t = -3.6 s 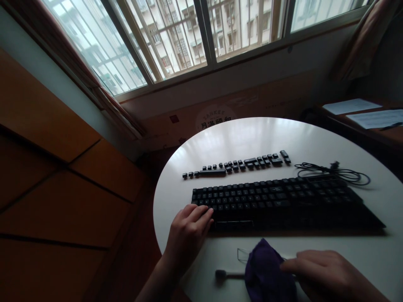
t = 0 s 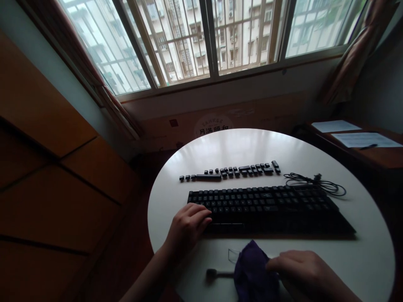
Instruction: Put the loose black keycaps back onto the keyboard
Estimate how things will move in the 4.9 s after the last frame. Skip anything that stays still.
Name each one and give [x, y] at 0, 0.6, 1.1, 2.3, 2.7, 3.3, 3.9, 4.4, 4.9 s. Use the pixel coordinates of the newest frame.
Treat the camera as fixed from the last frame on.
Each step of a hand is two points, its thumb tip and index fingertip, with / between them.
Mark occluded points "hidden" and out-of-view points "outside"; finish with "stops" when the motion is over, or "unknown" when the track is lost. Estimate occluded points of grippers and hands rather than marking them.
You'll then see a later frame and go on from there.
small black keycap: [208, 219] [209, 219] [211, 219] [211, 219] [210, 219] [210, 221] [210, 220] [210, 219] [195, 219]
left hand: [209, 218]/[212, 214] [209, 220]/[214, 212] [210, 220]/[214, 212] [209, 221]/[214, 211] [209, 220]/[212, 216] [211, 220]/[213, 223] [211, 221]/[213, 220] [208, 218]/[213, 215] [201, 215]/[205, 213]

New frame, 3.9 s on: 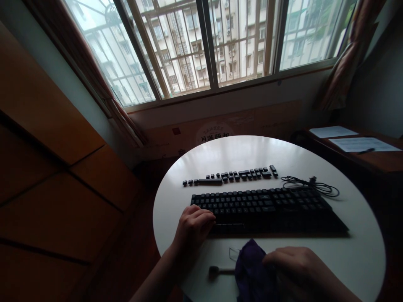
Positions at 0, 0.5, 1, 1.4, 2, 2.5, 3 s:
small black keycap: [212, 221] [213, 219] [198, 218] [202, 211] [209, 222] [214, 220] [214, 220]
left hand: [213, 221]/[216, 220] [211, 218]/[215, 215] [204, 215]/[208, 214] [201, 211]/[203, 209] [212, 220]/[213, 220] stops

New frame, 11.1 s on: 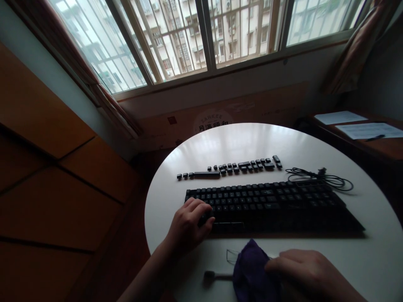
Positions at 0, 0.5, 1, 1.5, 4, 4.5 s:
small black keycap: [205, 218] [214, 219] hidden hidden hidden hidden
small black keycap: [209, 169] [209, 169] [209, 169] [209, 169] [208, 165] [204, 162]
left hand: [210, 217]/[211, 212] [215, 219]/[218, 212] [218, 227]/[219, 209] [217, 232]/[219, 214] [208, 167]/[210, 167] [205, 164]/[206, 164]

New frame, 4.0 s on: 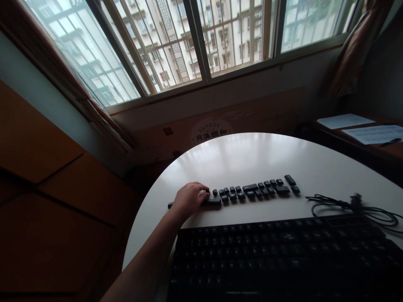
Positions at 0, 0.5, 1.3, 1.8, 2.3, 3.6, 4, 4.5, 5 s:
small black keycap: [207, 192] [203, 188] [220, 278] [230, 289] [227, 290] [231, 288] stops
left hand: [207, 193]/[210, 192] [204, 189]/[205, 188] [220, 276]/[226, 268] [229, 285]/[235, 277] [229, 283]/[232, 277] [228, 283]/[234, 278] [228, 284]/[234, 282] stops

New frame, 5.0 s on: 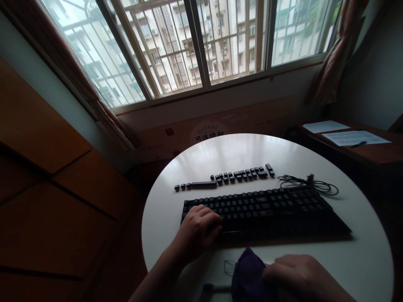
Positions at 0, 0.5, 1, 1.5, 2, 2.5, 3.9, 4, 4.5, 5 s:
left hand: [218, 227]/[220, 223] [217, 227]/[221, 225] [221, 227]/[225, 227] [223, 228]/[227, 227] [223, 228]/[226, 230] [220, 229]/[224, 226] [217, 230]/[221, 229] stops

